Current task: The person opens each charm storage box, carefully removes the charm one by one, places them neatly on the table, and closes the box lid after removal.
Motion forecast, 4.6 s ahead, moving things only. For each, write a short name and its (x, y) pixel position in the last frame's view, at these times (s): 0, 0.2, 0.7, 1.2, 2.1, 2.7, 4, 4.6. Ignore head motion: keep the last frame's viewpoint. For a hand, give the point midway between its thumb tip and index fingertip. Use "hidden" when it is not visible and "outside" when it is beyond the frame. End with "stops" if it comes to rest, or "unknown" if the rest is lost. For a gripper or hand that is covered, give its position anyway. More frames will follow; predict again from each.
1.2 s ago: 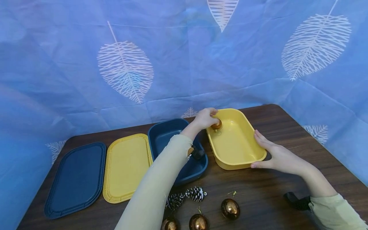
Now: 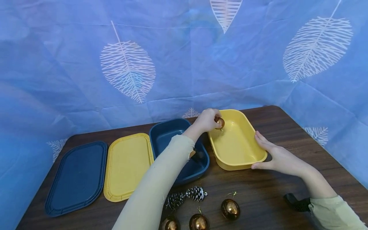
shiny copper ball ornament: (219, 123) (217, 118) (196, 128) (154, 177) (141, 226) (143, 227) (152, 223) (152, 223)
left hand: (226, 121) (225, 116) (202, 128) (160, 178) (144, 224) (147, 226) (142, 202) (126, 184)

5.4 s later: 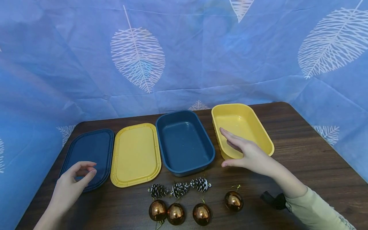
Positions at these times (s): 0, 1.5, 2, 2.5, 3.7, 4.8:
dark blue box lid: (88, 157) (87, 162) (86, 162) (83, 157) (117, 134) (155, 130)
left hand: (101, 166) (61, 178) (58, 179) (56, 161) (95, 123) (161, 116)
right hand: (226, 146) (210, 154) stops

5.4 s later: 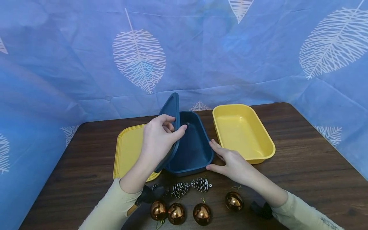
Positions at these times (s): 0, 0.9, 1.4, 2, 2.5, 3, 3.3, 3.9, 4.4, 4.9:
dark blue box lid: (170, 125) (176, 125) (182, 134) (186, 136) (186, 138) stops
left hand: (186, 124) (200, 126) (163, 125) (165, 131) (165, 131) (166, 130) (167, 132) stops
right hand: (211, 153) (195, 151) (205, 150) (214, 151) (217, 149) (218, 152) (217, 154) (218, 153) (218, 152) (214, 149)

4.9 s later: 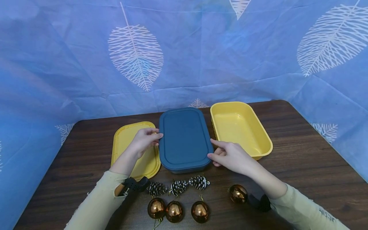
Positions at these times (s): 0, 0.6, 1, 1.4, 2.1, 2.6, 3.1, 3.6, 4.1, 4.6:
yellow box lid: (143, 159) (143, 159) (143, 159) (143, 159) (143, 159) (138, 153) (135, 154) (137, 150) (133, 143) (136, 117)
left hand: (166, 132) (165, 131) (163, 132) (141, 134) (113, 146) (116, 151) (115, 151) (117, 138) (116, 122) (120, 96)
right hand: (213, 147) (212, 149) (214, 150) (228, 148) (263, 142) (266, 141) stops

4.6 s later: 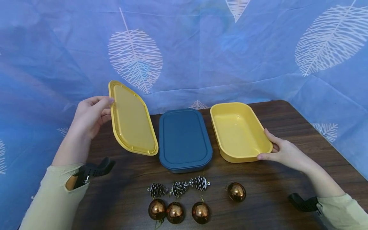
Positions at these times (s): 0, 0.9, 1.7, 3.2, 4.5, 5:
yellow box lid: (133, 119) (206, 118) (211, 118) (239, 117) (243, 124) (244, 127)
left hand: (120, 99) (195, 94) (207, 91) (234, 101) (219, 115) (222, 121)
right hand: (266, 142) (267, 142) (267, 142) (264, 129) (279, 133) (278, 136)

